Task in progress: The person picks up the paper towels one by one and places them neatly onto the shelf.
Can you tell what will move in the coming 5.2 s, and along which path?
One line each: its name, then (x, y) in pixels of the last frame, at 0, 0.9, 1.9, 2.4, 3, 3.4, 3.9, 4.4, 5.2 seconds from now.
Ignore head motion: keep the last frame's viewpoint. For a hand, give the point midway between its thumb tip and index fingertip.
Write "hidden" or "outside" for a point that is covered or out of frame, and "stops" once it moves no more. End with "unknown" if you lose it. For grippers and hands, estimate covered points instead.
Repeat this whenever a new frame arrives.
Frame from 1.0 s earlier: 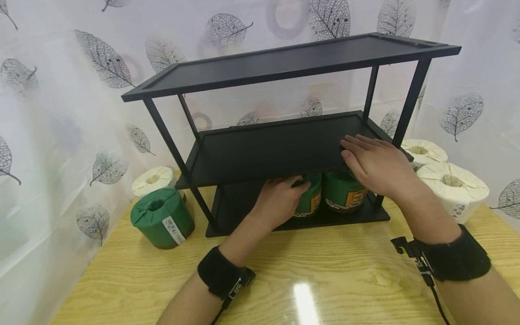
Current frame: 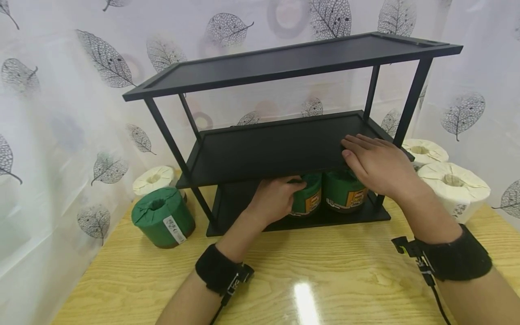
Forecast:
left hand: (300, 187) (289, 186) (306, 197) (301, 196) (254, 173) (207, 167) (164, 156) (169, 161) (172, 188)

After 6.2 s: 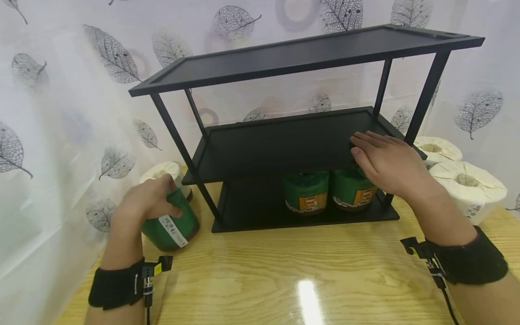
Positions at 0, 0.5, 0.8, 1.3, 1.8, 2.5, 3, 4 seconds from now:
green-wrapped paper roll: (168, 218) (168, 226) (170, 229) (181, 232) (206, 234) (237, 218) (241, 208) (243, 200)
left hand: (179, 202) (181, 210) (185, 213) (194, 222) (218, 232) (246, 223) (247, 210) (247, 196)

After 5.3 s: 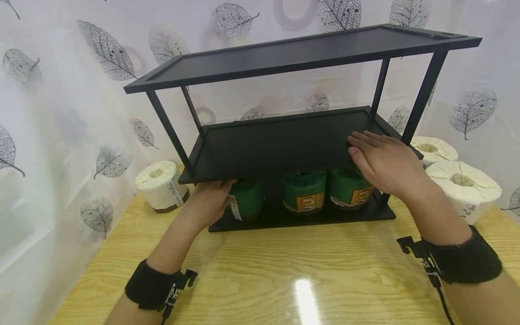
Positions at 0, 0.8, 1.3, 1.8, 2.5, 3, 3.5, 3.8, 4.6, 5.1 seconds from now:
left hand: (234, 190) (239, 189) (240, 192) (235, 192) (228, 193) (240, 193) (246, 190) (245, 189) (241, 190) (239, 189)

